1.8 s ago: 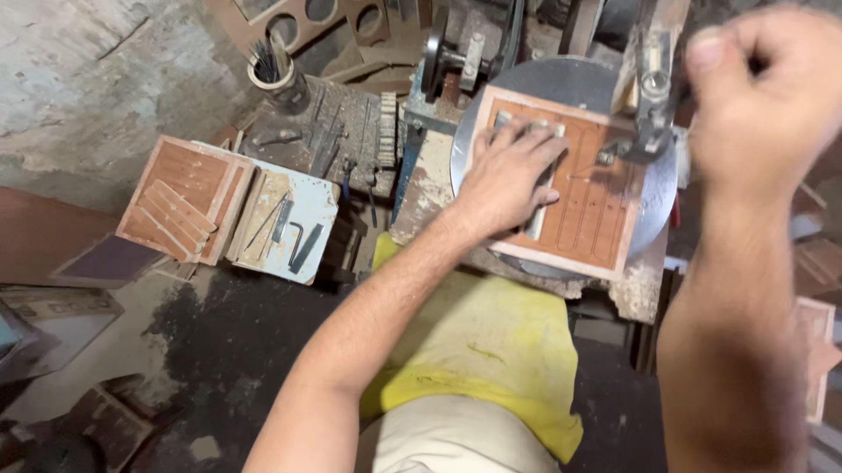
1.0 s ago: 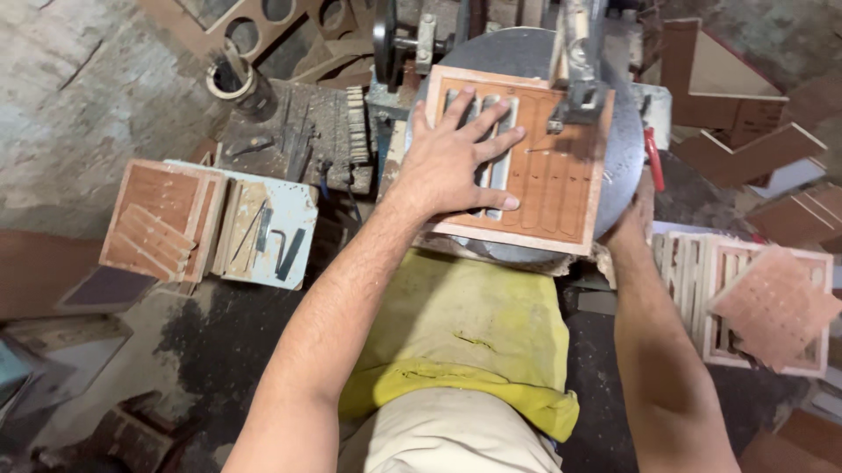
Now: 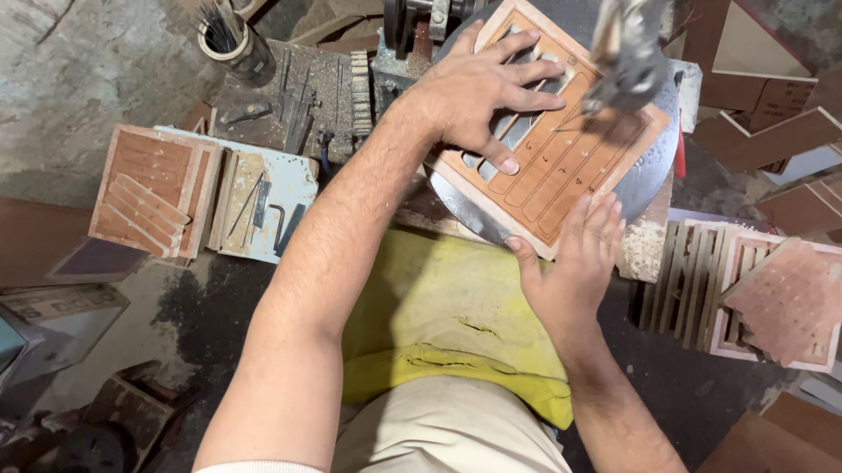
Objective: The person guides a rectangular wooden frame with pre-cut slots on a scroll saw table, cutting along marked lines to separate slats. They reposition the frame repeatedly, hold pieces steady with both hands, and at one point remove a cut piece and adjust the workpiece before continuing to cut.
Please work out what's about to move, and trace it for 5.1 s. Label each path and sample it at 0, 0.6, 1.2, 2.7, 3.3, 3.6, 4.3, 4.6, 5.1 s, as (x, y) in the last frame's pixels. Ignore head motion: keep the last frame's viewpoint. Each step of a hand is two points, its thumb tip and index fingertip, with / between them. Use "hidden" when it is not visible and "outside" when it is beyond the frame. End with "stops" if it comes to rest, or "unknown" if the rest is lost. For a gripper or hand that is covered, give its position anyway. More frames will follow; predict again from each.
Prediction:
slotted wooden board with marked outlines: (547, 127) (548, 131) (545, 129) (548, 116) (549, 109) (552, 105) (556, 96) (557, 90) (558, 83)
left hand: (496, 182)/(558, 105) (524, 190)/(549, 103) (525, 184)/(546, 102) (533, 170)/(550, 87) (535, 162)/(552, 78) (535, 157)/(553, 74) (541, 145)/(558, 60) (541, 141)/(559, 56) (543, 132)/(560, 47)
right hand: (512, 241)/(585, 197) (552, 246)/(612, 180) (560, 244)/(615, 171) (569, 230)/(620, 156) (569, 222)/(622, 147) (570, 218)/(622, 142) (572, 204)/(625, 128) (573, 201)/(629, 124) (573, 193)/(630, 118)

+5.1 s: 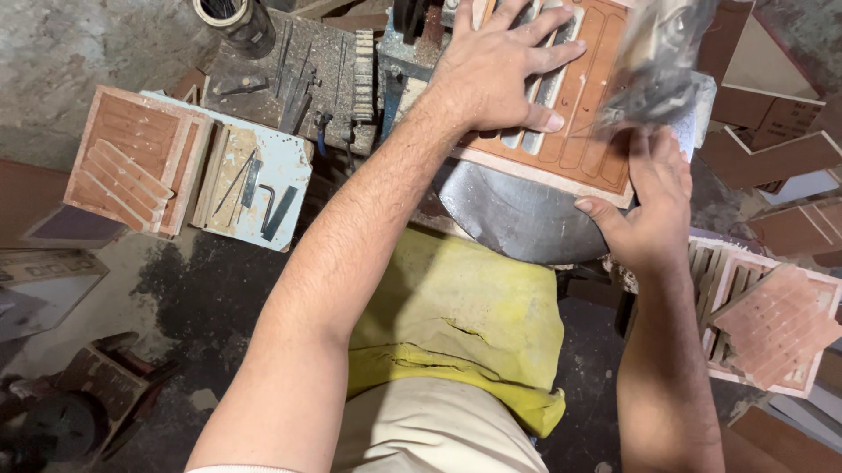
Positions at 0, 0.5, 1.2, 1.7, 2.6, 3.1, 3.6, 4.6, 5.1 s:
slotted wooden board with marked outlines: (571, 85) (578, 77) (567, 65) (554, 63) (515, 88) (501, 93) (483, 106) (481, 112) (484, 122)
left hand: (551, 136)/(577, 48) (551, 127)/(577, 40) (554, 115)/(573, 29) (549, 117)/(561, 27) (538, 132)/(576, 54) (533, 140)/(579, 83) (546, 124)/(573, 60) (548, 113)/(575, 65) (542, 111)/(568, 57)
right hand: (575, 201)/(641, 130) (579, 197)/(639, 121) (584, 186)/(632, 124) (552, 166)/(621, 131) (568, 162)/(597, 113) (571, 162)/(591, 107) (576, 148)/(584, 100) (568, 159)/(596, 123) (550, 188)/(576, 145)

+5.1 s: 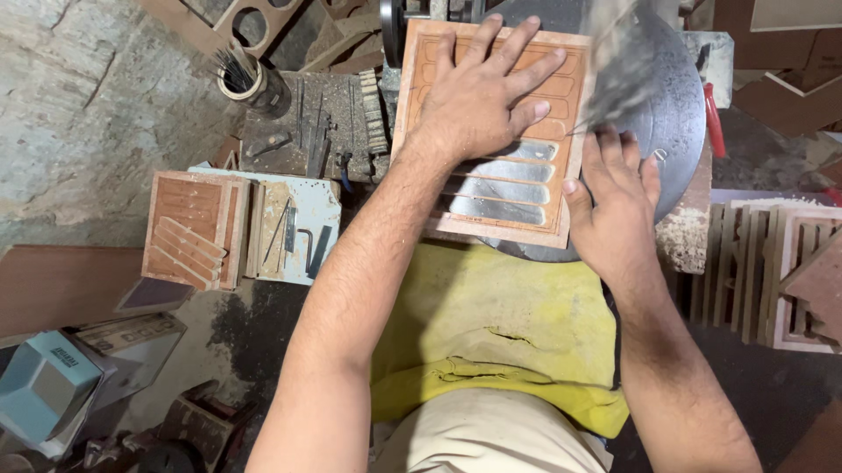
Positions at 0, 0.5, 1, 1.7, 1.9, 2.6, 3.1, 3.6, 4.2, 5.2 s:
slotted wooden board with marked outlines: (489, 133) (491, 152) (508, 185) (552, 208) (554, 207) (559, 204) (559, 200) (556, 201) (559, 196) (563, 187)
left hand: (545, 110)/(559, 53) (527, 119)/(528, 65) (500, 152)/(492, 98) (510, 205)/(489, 142) (534, 188)/(530, 124) (544, 175)/(539, 116) (547, 174)/(543, 114) (547, 173)/(546, 115) (548, 170)/(545, 111) (551, 156)/(547, 99)
right hand: (568, 183)/(586, 136) (586, 177)/(588, 134) (607, 154)/(610, 122) (624, 127)/(630, 83) (631, 125)/(625, 108) (623, 113)/(616, 78) (633, 117)/(626, 104) (635, 118)/(626, 83) (633, 112)/(625, 85) (642, 100)/(629, 73)

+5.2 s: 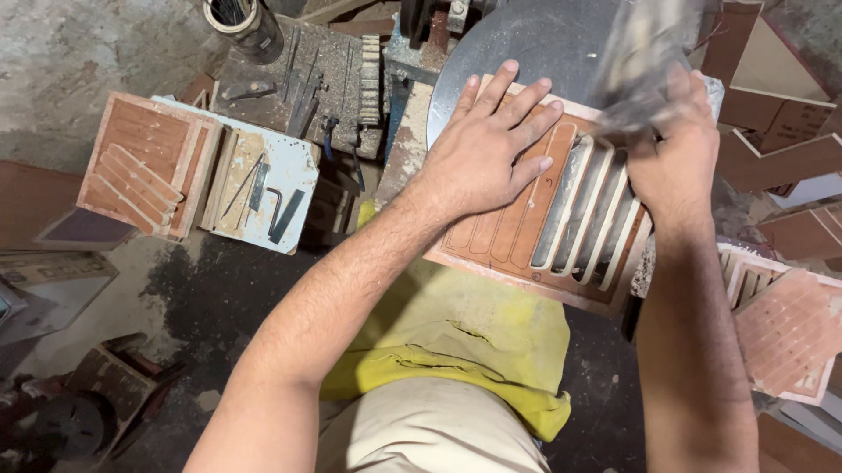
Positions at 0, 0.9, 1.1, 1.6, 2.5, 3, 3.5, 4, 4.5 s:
slotted wooden board with marked outlines: (550, 196) (553, 184) (556, 182) (557, 174) (561, 163) (560, 166) (569, 152) (572, 146) (574, 140)
left hand: (547, 163)/(554, 105) (551, 149)/(558, 93) (552, 147)/(559, 89) (555, 139)/(562, 80) (558, 128)/(567, 69) (559, 136)/(569, 77) (559, 122)/(570, 65) (562, 115)/(572, 58) (565, 107)/(574, 49)
right hand: (640, 126)/(634, 97) (648, 111)/(646, 57) (652, 118)/(647, 64) (642, 99)/(679, 50) (652, 85)/(687, 39) (564, 286)/(644, 218) (566, 276)/(654, 205) (568, 266)/(657, 197) (572, 259)/(659, 189)

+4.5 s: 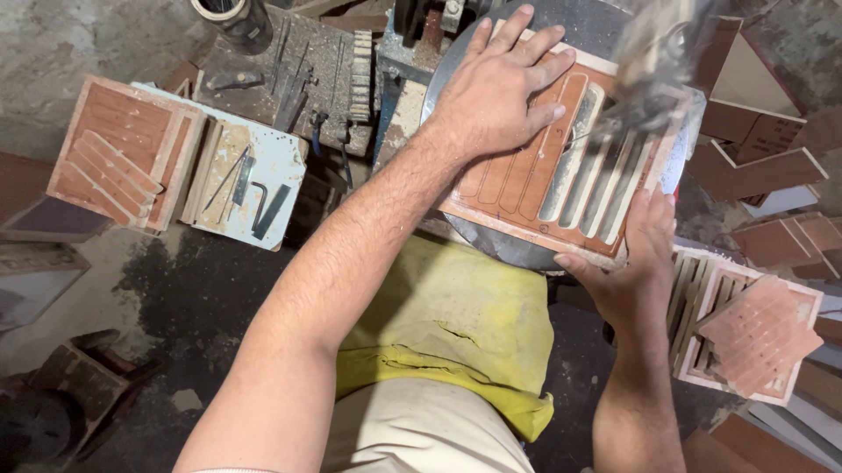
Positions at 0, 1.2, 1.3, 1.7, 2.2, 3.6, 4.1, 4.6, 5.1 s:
slotted wooden board with marked outlines: (563, 143) (570, 130) (570, 129) (572, 123) (574, 115) (587, 100) (591, 93) (593, 86) (591, 78)
left hand: (556, 110)/(566, 53) (562, 92)/(572, 34) (565, 89)/(574, 31) (566, 83)/(575, 25) (570, 78)/(579, 18) (536, 132)/(536, 77) (539, 122)/(539, 68) (542, 114)/(542, 58) (544, 107)/(541, 51)
right hand: (558, 261)/(644, 194) (564, 246)/(651, 172) (565, 245)/(651, 170) (566, 238)/(652, 165) (566, 232)/(655, 156) (574, 215)/(661, 143) (579, 207)/(663, 135) (580, 200)/(667, 130) (579, 193)/(661, 122)

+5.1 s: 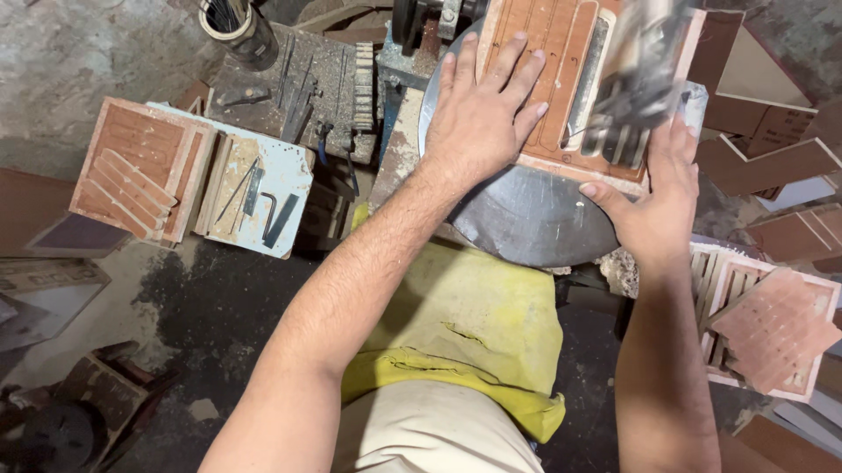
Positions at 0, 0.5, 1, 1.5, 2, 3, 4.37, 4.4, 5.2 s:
slotted wooden board with marked outlines: (587, 78) (581, 73) (562, 69) (529, 83) (500, 98) (478, 134) (479, 137) (479, 137) (483, 161)
left hand: (541, 108)/(536, 53) (539, 107)/(534, 52) (516, 114)/(515, 60) (493, 147)/(484, 94) (499, 148)/(501, 90) (531, 155)/(555, 68) (534, 142)/(547, 63) (534, 142)/(547, 62) (533, 154)/(552, 89)
right hand: (581, 191)/(659, 117) (525, 210)/(588, 168) (531, 204)/(594, 157) (522, 182)/(597, 133) (533, 194)/(578, 131) (555, 184)/(582, 118) (547, 229)/(571, 175) (548, 228)/(571, 174) (584, 219)/(581, 168)

